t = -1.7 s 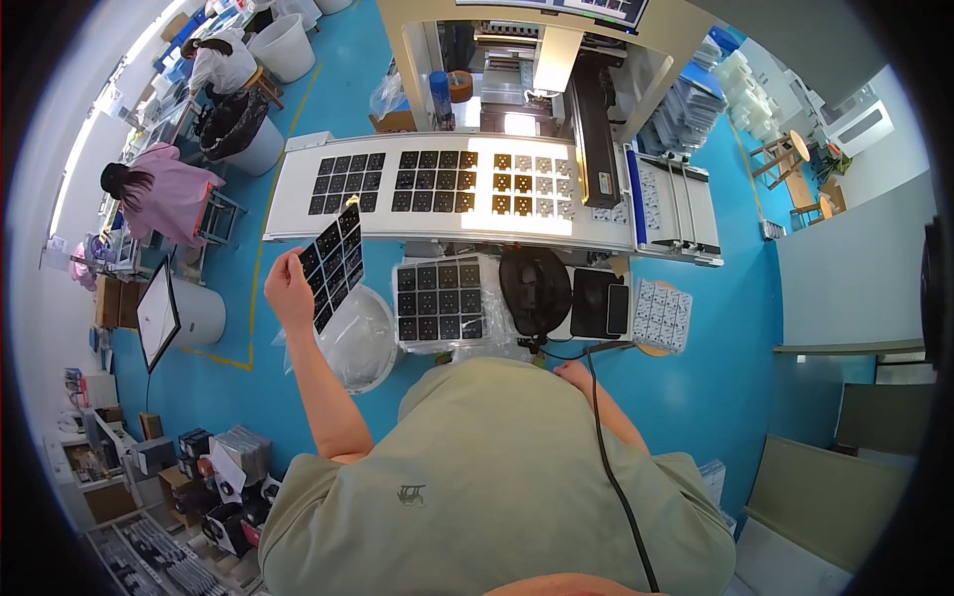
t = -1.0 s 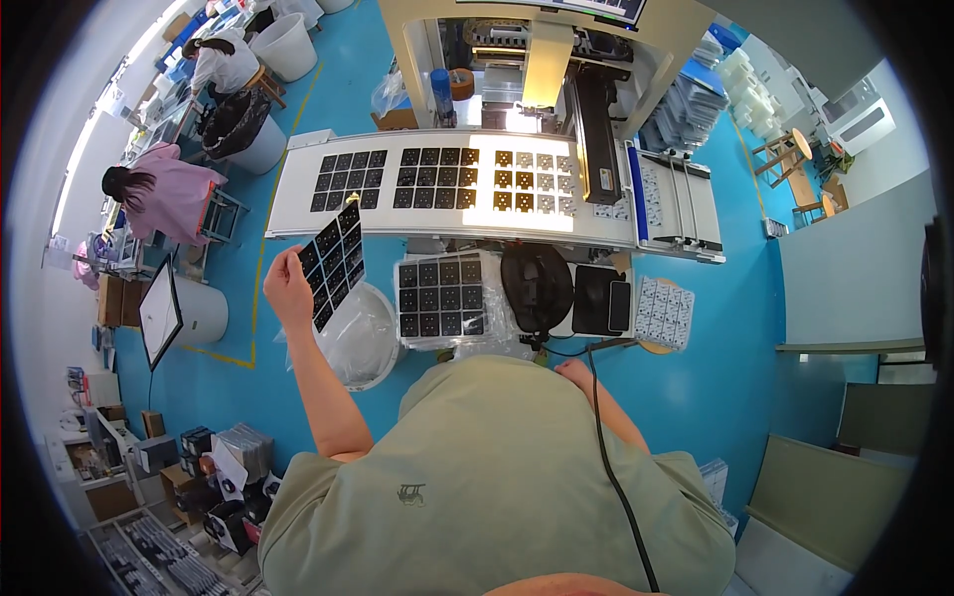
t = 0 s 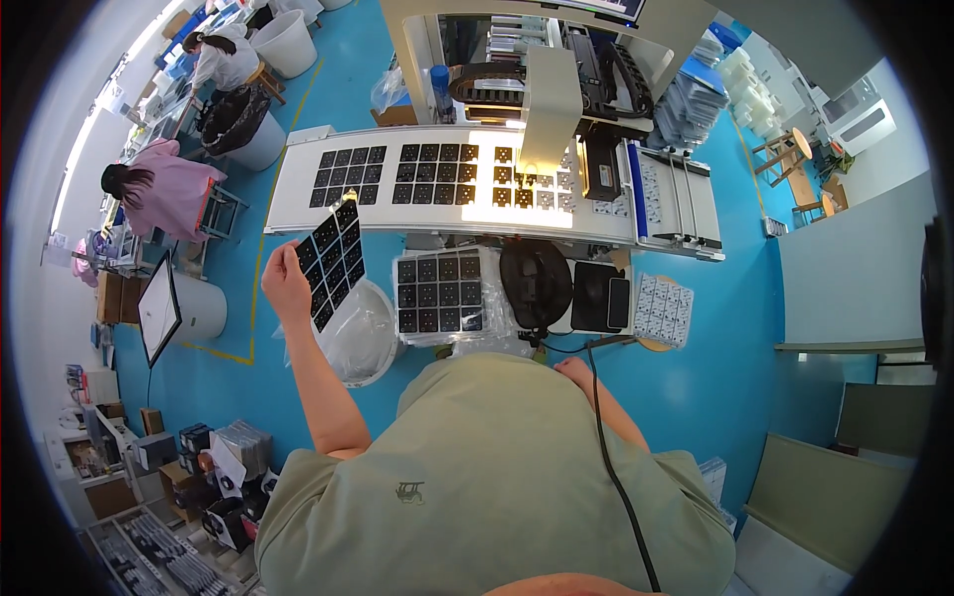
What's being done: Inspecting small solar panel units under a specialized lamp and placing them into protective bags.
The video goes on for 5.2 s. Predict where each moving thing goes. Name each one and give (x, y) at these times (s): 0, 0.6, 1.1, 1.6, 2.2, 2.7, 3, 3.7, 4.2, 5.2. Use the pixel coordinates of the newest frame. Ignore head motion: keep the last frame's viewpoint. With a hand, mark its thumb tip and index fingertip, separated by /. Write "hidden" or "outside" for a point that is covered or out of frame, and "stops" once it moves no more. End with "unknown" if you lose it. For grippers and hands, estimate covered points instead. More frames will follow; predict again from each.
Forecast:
black panel grid sheet: (329, 261) (307, 281) (300, 273) (317, 263) (322, 256) (324, 252) (327, 250) (326, 248) (277, 282) (297, 198)
left hand: (287, 247)/(294, 243) (265, 265)/(269, 262) (273, 266)/(275, 261) (282, 257)/(285, 250) (284, 250)/(288, 244) (287, 247)/(290, 240) (286, 244)/(291, 237) (284, 241)/(289, 235) (233, 259)/(235, 258) (252, 222)/(256, 215)
right hand: (553, 365)/(558, 371) (565, 369)/(571, 373) (567, 357)/(573, 362) (561, 362)/(566, 366) (553, 363)/(560, 369) (552, 362)/(558, 370) (552, 362)/(557, 371) (551, 363)/(558, 369) (558, 366)/(564, 371) (567, 412)/(571, 418)

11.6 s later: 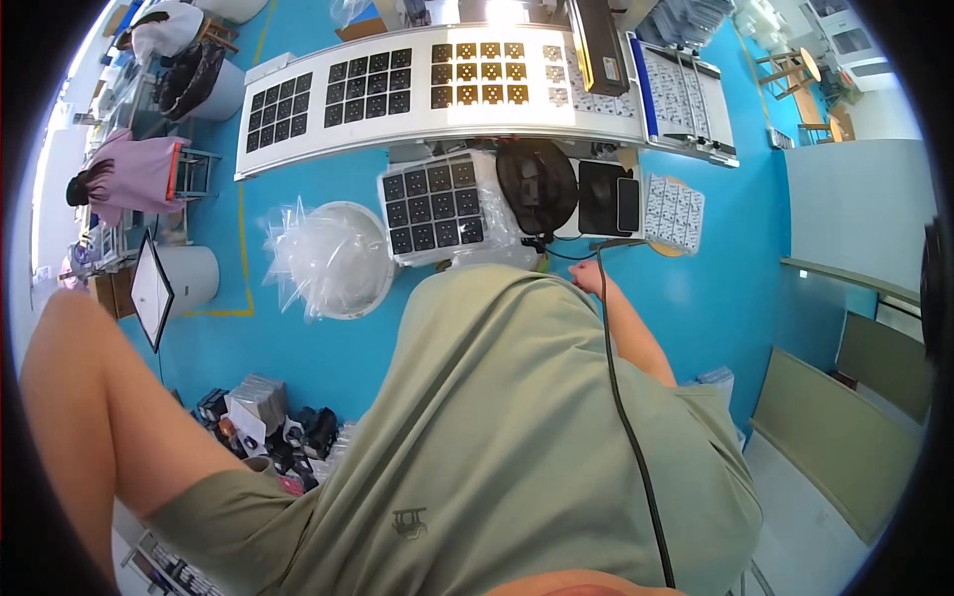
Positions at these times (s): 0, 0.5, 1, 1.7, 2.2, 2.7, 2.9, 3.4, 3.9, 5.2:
clear plastic film: hidden hidden hidden (432, 205) (432, 205) (432, 205) (433, 205) (434, 202) (432, 207) (248, 217)
right hand: (564, 272)/(570, 277) (568, 268)/(573, 282) (547, 268)/(551, 274) (504, 263)/(506, 267) (488, 244)/(485, 252) (486, 245)/(484, 251) (487, 247)/(486, 253) (484, 246)/(483, 254) (485, 248)/(484, 256) (496, 247)/(495, 255)

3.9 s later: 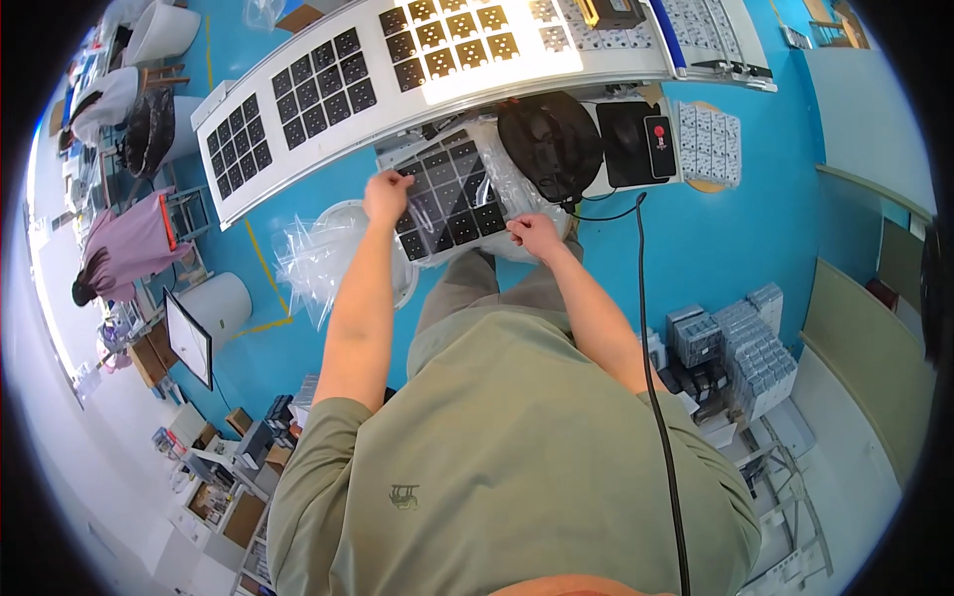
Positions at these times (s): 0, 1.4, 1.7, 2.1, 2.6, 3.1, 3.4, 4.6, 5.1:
black panel grid sheet: (447, 198) (444, 200) (443, 200) (438, 206) (445, 205) (438, 204) (420, 217) (360, 288) (343, 275)
clear plastic film: (438, 194) (248, 267) (317, 273) (314, 274) hidden hidden hidden hidden hidden
white patterned grid sheet: (698, 28) (698, 28) (698, 28) (698, 28) (698, 28) (698, 28) (698, 28) (749, 26) (851, 151)
left hand: (409, 179)/(400, 185) (266, 296)/(268, 296) (350, 289)/(352, 292) (383, 265)/(397, 269) (397, 253)/(407, 248) (385, 251)/(394, 249) (377, 272)/(384, 268) (324, 345)/(334, 336) (310, 322)/(318, 314)
right hand: (508, 224)/(510, 232) (521, 221)/(521, 231) (524, 222)/(523, 231) (521, 223)/(517, 228) (520, 221)/(518, 230) (647, 246)/(649, 260) (732, 146)/(730, 150) (770, 46)/(770, 42) (812, 146)/(814, 139)

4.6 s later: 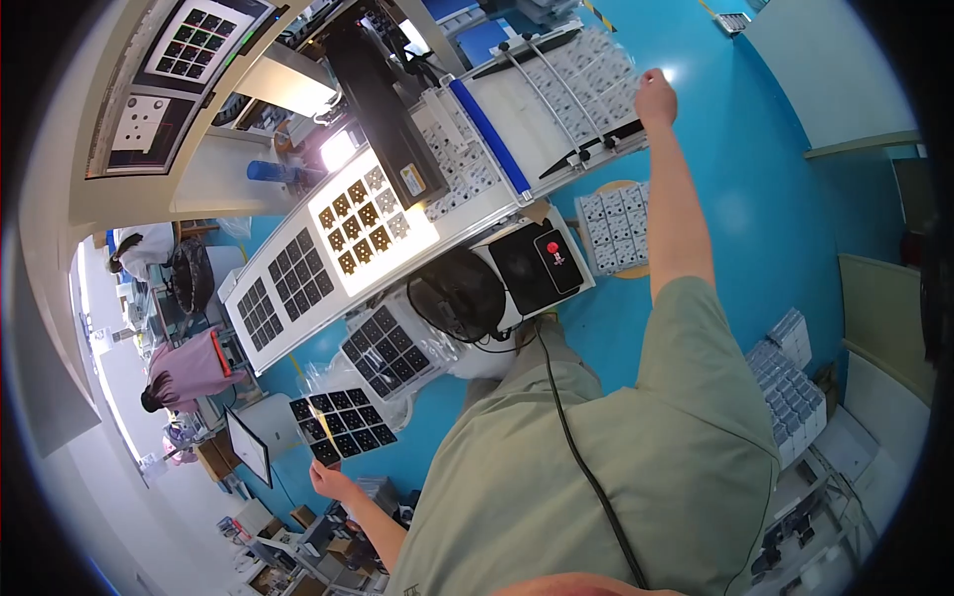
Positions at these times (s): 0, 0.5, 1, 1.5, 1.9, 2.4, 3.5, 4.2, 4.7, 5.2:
black panel grid sheet: (341, 423) (331, 415) (333, 417) (332, 442) (337, 436) (346, 436) (288, 412) stops
white patterned grid sheet: (590, 86) (743, 174) (622, 221) (628, 224) stops
left hand: (312, 461)/(320, 455) (301, 447)/(309, 442) (303, 457)/(308, 451) (305, 474)/(310, 471) (307, 471)/(314, 466) (326, 469)/(335, 467) (278, 437)/(283, 431) (264, 442)/(267, 432) stops
right hand: (643, 82)/(645, 75) (721, 181)/(723, 169) (680, 224)/(676, 219) (672, 230)/(671, 230) (667, 240)/(680, 239) (602, 315)/(602, 320) (550, 347)/(558, 345) (533, 338)/(545, 346) (545, 338)/(544, 333) (544, 337)/(552, 342)

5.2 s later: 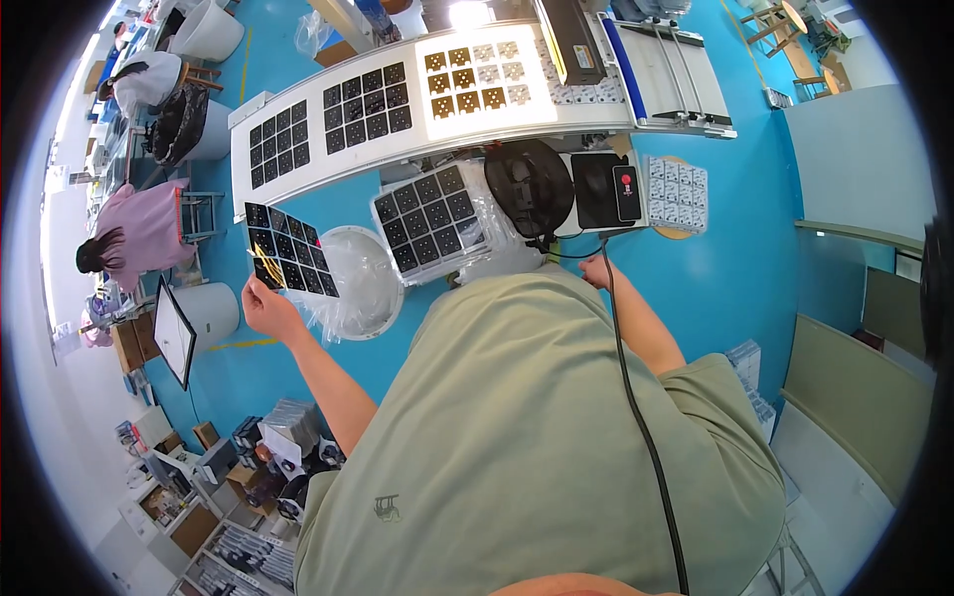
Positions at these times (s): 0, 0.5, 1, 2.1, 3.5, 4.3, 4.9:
black panel grid sheet: (289, 250) (291, 252) (290, 257) (272, 265) (299, 235) (292, 228) (288, 233)
left hand: (252, 280)/(257, 274) (252, 283)/(258, 277) (252, 285)/(257, 277) (235, 300)/(239, 293) (272, 247)/(277, 244) stops
right hand: (577, 264)/(582, 273) (576, 259)/(578, 267) (573, 262)/(577, 270) (575, 261)/(578, 269) (582, 249)/(589, 250) (567, 228)/(573, 228) (564, 226)/(570, 227)

